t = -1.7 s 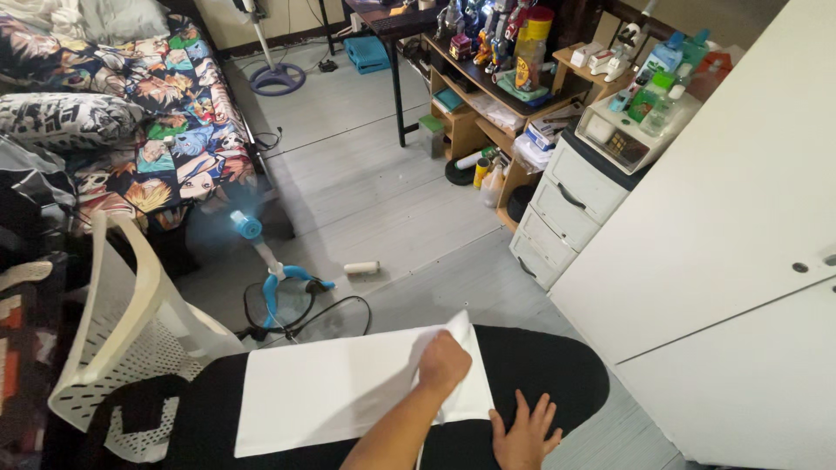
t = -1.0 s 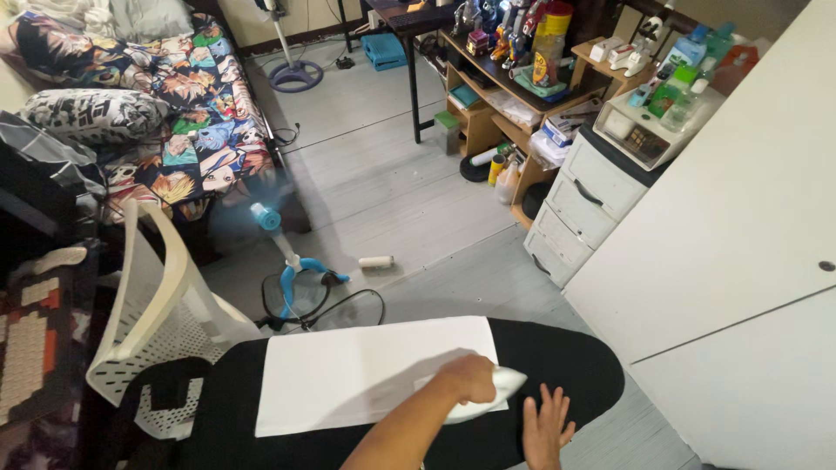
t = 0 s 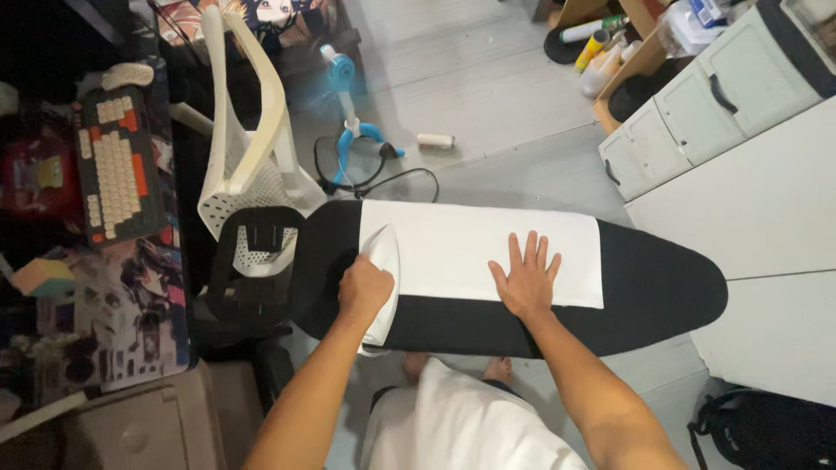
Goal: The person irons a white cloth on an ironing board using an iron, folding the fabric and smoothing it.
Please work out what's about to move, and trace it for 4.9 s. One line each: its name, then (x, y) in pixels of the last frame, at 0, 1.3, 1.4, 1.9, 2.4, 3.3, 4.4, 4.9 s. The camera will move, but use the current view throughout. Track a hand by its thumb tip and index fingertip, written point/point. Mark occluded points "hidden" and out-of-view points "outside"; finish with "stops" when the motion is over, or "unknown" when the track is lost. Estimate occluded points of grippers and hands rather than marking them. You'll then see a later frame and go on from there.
white clothes iron: (378, 285) (391, 242) (404, 253) (495, 283) (588, 302) (423, 255) (384, 251) (489, 287)
left hand: (382, 273)/(369, 265) (393, 235)/(388, 228) (404, 251)/(400, 239) (500, 289)/(503, 278) (590, 307)/(597, 300) (424, 244)/(421, 238) (390, 230)/(384, 235) (495, 293)/(501, 283)
right hand: (492, 265)/(515, 236) (500, 267)/(521, 242) (505, 269)/(525, 242) (553, 315)/(559, 288) (633, 303)/(653, 289) (505, 274)/(523, 246) (508, 273)/(525, 245) (556, 322)/(567, 295)

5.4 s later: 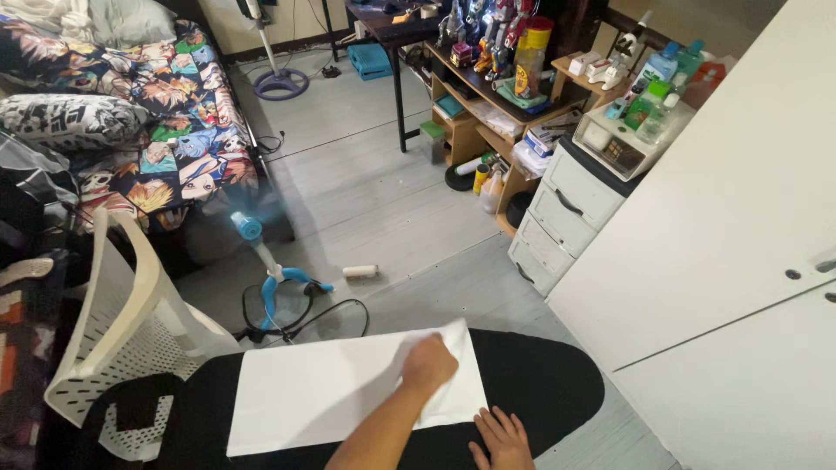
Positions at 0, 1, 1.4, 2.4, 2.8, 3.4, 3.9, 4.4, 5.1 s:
white clothes iron: (438, 366) (433, 426) (317, 437) (232, 408) (274, 433) (408, 420) (454, 416) (427, 405) (318, 381)
left hand: (442, 359)/(441, 346) (436, 425)/(450, 414) (333, 430)/(341, 414) (237, 392)/(244, 390) (283, 430)/(295, 409) (412, 425)/(423, 415) (457, 422)/(470, 408) (440, 396)/(435, 387) (328, 365)/(325, 362)
right hand: (474, 444)/(477, 414) (497, 392)/(522, 366) (388, 389)/(402, 354) (388, 408)/(407, 372) (400, 416)/(414, 378) (473, 459)/(476, 426) (523, 427)/(528, 413) (460, 414)/(471, 382) (381, 390)/(405, 356)

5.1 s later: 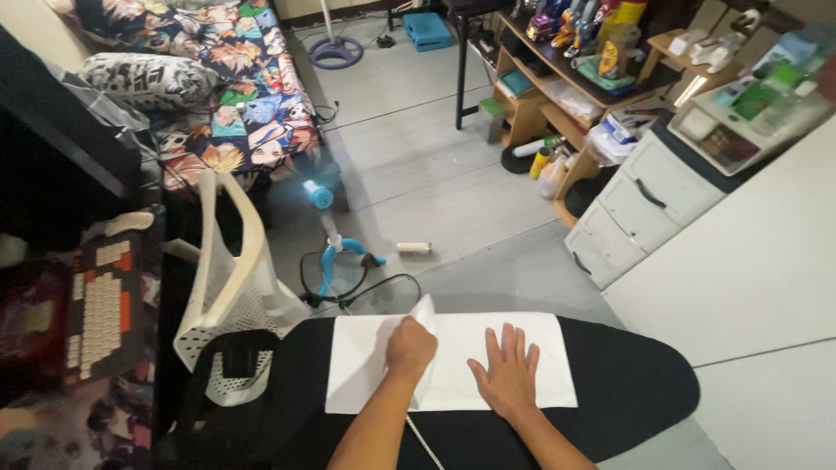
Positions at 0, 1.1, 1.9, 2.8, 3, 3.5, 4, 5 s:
white clothes iron: (415, 347) (316, 380) (213, 390) (229, 375) stops
white cloth: (451, 362) (451, 362) (451, 364) (458, 349) (464, 324) (468, 394) (464, 389) (465, 373)
left hand: (419, 333)/(413, 330) (304, 369)/(302, 354) (276, 365)/(257, 356) (356, 338)/(361, 332) (346, 309)/(350, 304) (332, 438)/(334, 416) (345, 450)/(337, 446) (359, 311)/(345, 314)
right hand: (472, 362)/(495, 331) (469, 376)/(489, 344) (545, 373)/(573, 361) (563, 327)/(563, 336) (579, 296)/(573, 307) (615, 405)/(601, 401) (591, 415)/(600, 407) (565, 303)/(574, 296)

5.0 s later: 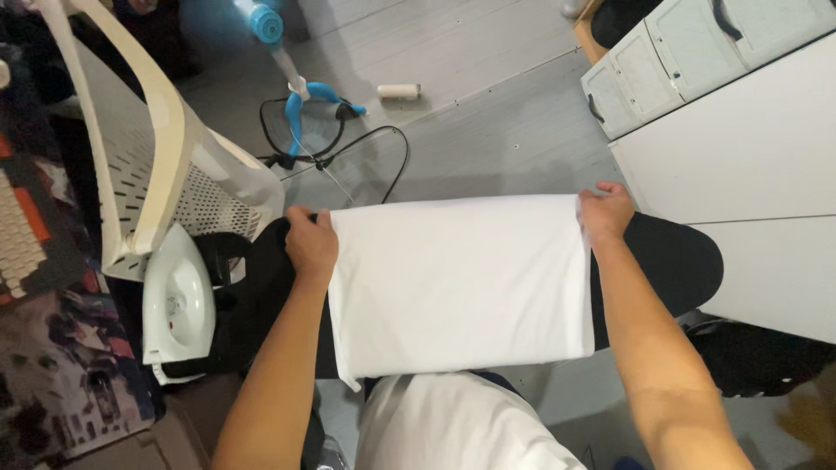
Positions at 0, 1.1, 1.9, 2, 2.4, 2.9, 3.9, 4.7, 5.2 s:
white clothes iron: (178, 298) (178, 298) (178, 298) (178, 298) (178, 298) (178, 298) (162, 287) (342, 350) (344, 343)
left hand: (325, 210)/(307, 212) (311, 372)/(300, 360) (396, 361)/(384, 348) (392, 359)/(384, 351) (393, 362)/(386, 351) (391, 361)/(386, 350) (168, 292)/(113, 277) (343, 349)/(320, 339) (349, 339)/(329, 341)
right hand: (584, 196)/(597, 187) (594, 346)/(593, 348) (572, 338)/(574, 334) (581, 296)/(591, 294) (576, 201)/(587, 209) (557, 233)/(569, 213) (362, 311)/(370, 269) (493, 308)/(512, 274) (515, 304)/(538, 271)

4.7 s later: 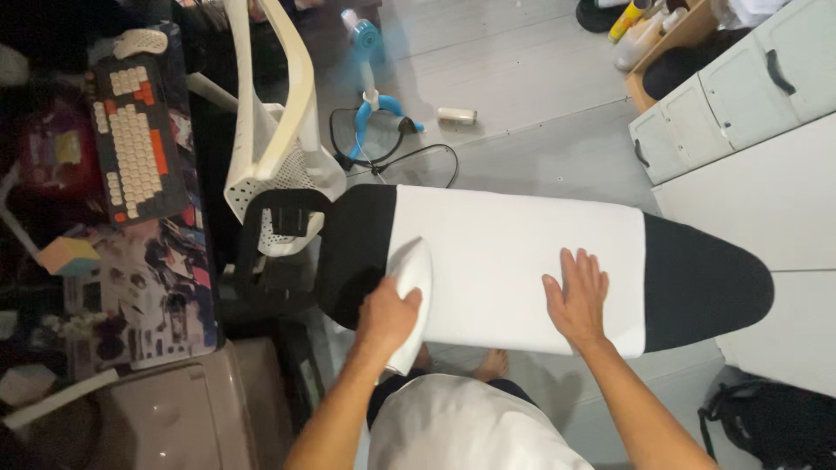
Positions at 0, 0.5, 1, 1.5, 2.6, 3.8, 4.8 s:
white clothes iron: (406, 303) (411, 299) (414, 219) (420, 267) (477, 208) (534, 259) (615, 239)
left hand: (418, 291)/(395, 284) (422, 285)/(401, 288) (424, 193)/(405, 199) (435, 252)/(415, 258) (491, 186)/(473, 190) (559, 239)/(532, 239) (648, 227)/(617, 218)
right hand: (547, 280)/(567, 253) (564, 284)/(588, 256) (568, 286)/(591, 257) (576, 288)/(596, 261) (589, 283)/(608, 260) (610, 304)/(627, 269) (604, 308)/(627, 280)

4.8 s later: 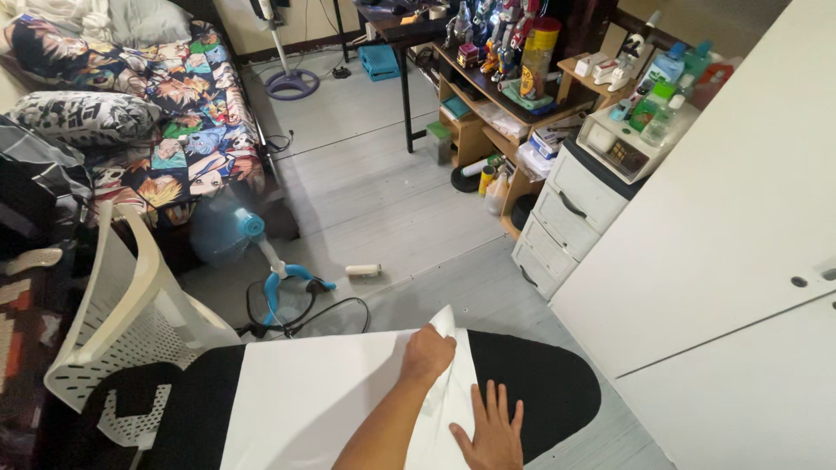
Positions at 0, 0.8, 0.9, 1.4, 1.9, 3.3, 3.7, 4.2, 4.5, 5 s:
white clothes iron: (436, 355) (421, 457) (387, 466) (271, 457) (276, 365) (296, 432) (369, 449) (435, 360) (440, 376) (428, 463)
left hand: (449, 339)/(433, 335) (422, 469)/(426, 451) outside/(399, 454) (274, 456)/(261, 443) (281, 342)/(274, 347) (299, 430)/(299, 412) (377, 453)/(379, 433) (445, 344)/(434, 340) (444, 371)/(441, 360) outside/(439, 451)
right hand: (455, 426)/(476, 392) (479, 400)/(503, 373) (453, 401)/(493, 372) (363, 422)/(387, 382) (363, 419)/(389, 383) (381, 427)/(400, 390) (447, 430)/(467, 394) (450, 433)/(469, 396) (459, 424)/(481, 390) (498, 402)/(515, 382)

